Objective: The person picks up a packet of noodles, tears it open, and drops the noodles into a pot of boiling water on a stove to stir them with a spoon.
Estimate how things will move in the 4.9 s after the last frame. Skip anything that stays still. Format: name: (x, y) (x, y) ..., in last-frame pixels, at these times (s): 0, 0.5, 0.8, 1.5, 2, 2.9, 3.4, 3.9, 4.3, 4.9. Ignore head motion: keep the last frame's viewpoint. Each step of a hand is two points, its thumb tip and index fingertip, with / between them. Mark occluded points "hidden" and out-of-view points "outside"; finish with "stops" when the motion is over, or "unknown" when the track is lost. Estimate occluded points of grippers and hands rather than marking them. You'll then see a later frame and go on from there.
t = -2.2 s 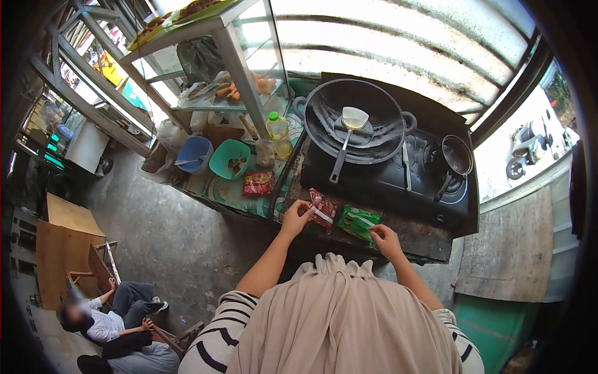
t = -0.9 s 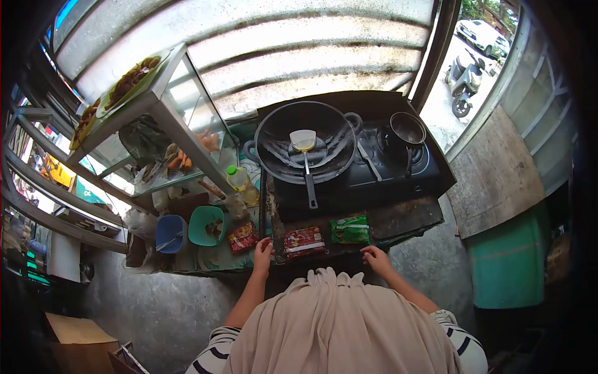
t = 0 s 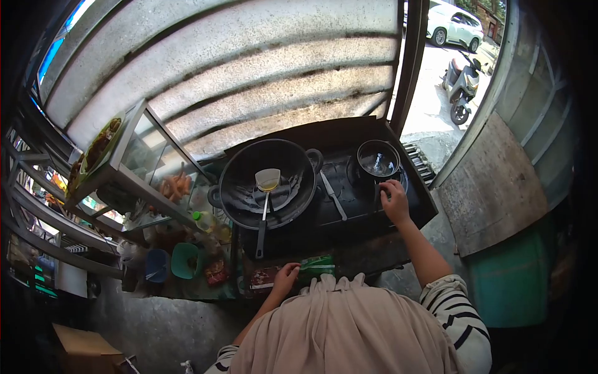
red noodle packet with yellow picture: (216, 273) (216, 273) (216, 273) (216, 273) (216, 273) (216, 273) (213, 291) (229, 279) (286, 234) (347, 190)
yellow noodle block: hidden hidden hidden hidden hidden hidden (210, 290) (230, 278) (287, 228) (339, 184)
left hand: (297, 267)/(299, 265) (312, 268)/(316, 267) (307, 263)/(313, 264) (294, 265)/(301, 267) (229, 276)/(224, 276) (224, 282)/(206, 265) (227, 299)/(203, 281) (239, 292)/(222, 270) (293, 251)/(280, 219) (354, 210)/(330, 174)

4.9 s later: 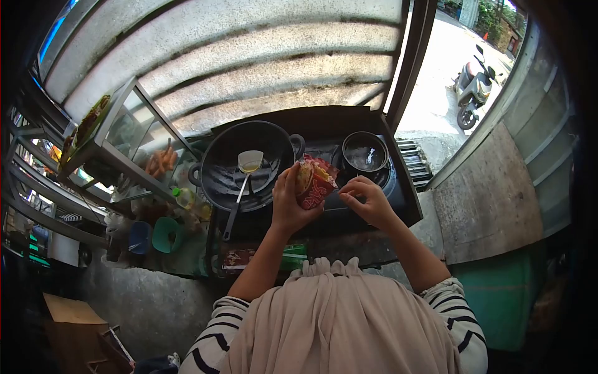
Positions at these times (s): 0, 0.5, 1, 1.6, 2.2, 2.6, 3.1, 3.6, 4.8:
red noodle packet with yellow picture: (314, 182) (308, 205) (306, 210) (291, 208) (305, 224) (309, 208) (331, 158) (345, 147) (308, 207)
yellow noodle block: (306, 176) (303, 200) (302, 204) (294, 202) (304, 220) (306, 200) (348, 145) (384, 135) (360, 155)
left hand: (321, 204)/(298, 164) (315, 227)/(291, 187) (316, 231)/(291, 191) (308, 229)/(274, 193) (315, 240)/(290, 207) (324, 227)/(289, 192) (344, 178)/(316, 145) (355, 164)/(332, 137) (324, 232)/(285, 190)
right hand: (343, 197)/(344, 195) (327, 208)/(326, 202) (326, 213)/(326, 207) (336, 226)/(329, 219) (317, 223)/(317, 210) (319, 206)/(326, 197) (357, 142)/(361, 139) (396, 128)/(398, 132) (328, 207)/(309, 207)

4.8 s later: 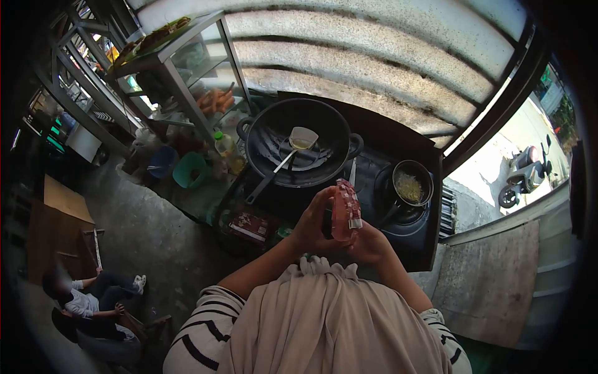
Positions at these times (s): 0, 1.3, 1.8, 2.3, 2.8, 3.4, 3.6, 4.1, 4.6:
red noodle packet with yellow picture: (345, 213) (197, 161) (181, 166) (174, 163) (221, 180) (244, 183) (249, 168) (248, 162) (248, 162)
left hand: (348, 243)/(332, 186) (115, 196)/(116, 192) (115, 193)/(119, 188) (117, 192)/(121, 188) (132, 181)/(139, 176) (141, 180)/(149, 175) (143, 192)/(148, 186) (149, 217)/(159, 229) (188, 208)/(195, 204)
right hand: (362, 221)/(344, 212) (190, 162)/(194, 158) (171, 160)/(174, 155) (169, 167)/(168, 163) (217, 183)/(215, 185) (234, 196)/(230, 192) (233, 186)/(227, 182) (239, 232)/(239, 238) (266, 263)/(266, 256)

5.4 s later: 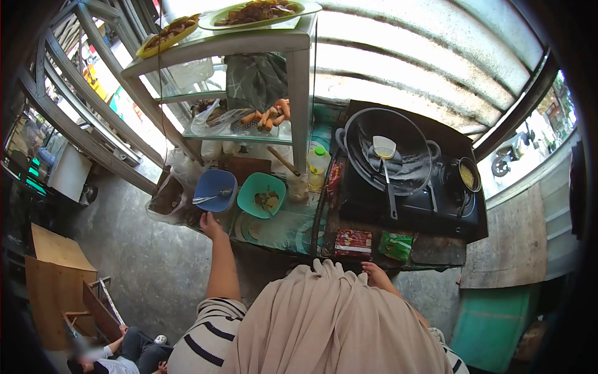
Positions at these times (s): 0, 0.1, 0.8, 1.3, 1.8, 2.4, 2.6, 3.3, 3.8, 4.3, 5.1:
metal spoon: (214, 196) (214, 196) (212, 196) (301, 171) (404, 222) (468, 257) (480, 264) (489, 181) (480, 178) (480, 176) (481, 171)
left hand: (209, 211)/(205, 213) (199, 205)/(192, 205) (191, 201)/(192, 202) (302, 172)/(300, 170) (463, 314)/(469, 314) (483, 301)/(488, 299) (485, 255)/(489, 251) (445, 213)/(446, 208) (458, 217)/(458, 211) (458, 215)/(459, 209) (452, 217)/(453, 212)
right hand: (363, 268)/(362, 263) (358, 265)/(357, 261) (359, 279)/(357, 275) (396, 285)/(394, 282) (456, 312)/(463, 304) (475, 299)/(472, 300) (488, 270)/(488, 267) (505, 182)/(502, 181) (491, 176)/(489, 175) (492, 172)/(489, 171) (498, 167)/(494, 167)

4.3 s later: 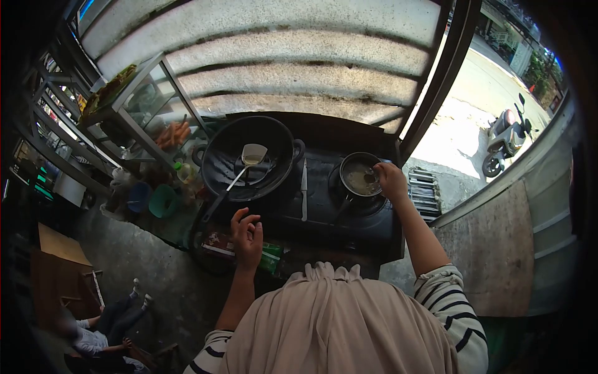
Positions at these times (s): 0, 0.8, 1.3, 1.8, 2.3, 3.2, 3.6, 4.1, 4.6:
metal spoon: (374, 174) (384, 168) (379, 171) (370, 174) (375, 170) (370, 173) (369, 173) (380, 169) (380, 162)
left hand: (258, 225)/(259, 218) (247, 226)/(246, 220) (249, 223)/(248, 216) unknown
right hand: (379, 167)/(377, 166) (401, 158)/(398, 160) (394, 162)/(392, 163) (382, 170)/(381, 169) (385, 169)/(384, 167) (377, 165)/(378, 165) (376, 168)/(377, 167) (394, 157)/(394, 161) (398, 150)/(396, 153)

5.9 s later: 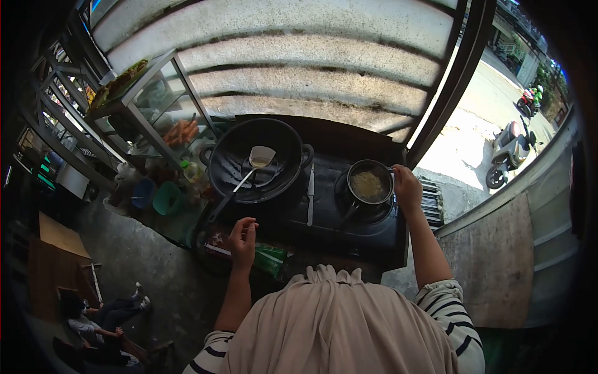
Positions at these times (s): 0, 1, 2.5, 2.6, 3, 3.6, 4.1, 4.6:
metal spoon: (386, 170) (379, 173) (393, 185) (393, 186) (393, 185) (386, 171) (390, 177) (385, 175)
right hand: (395, 169)/(395, 169) (384, 161)/(387, 164) (417, 173)/(409, 180) (417, 174)/(409, 181) (417, 175)/(409, 180) (399, 165)/(398, 166) (406, 167)/(403, 173) (407, 164)/(401, 171)

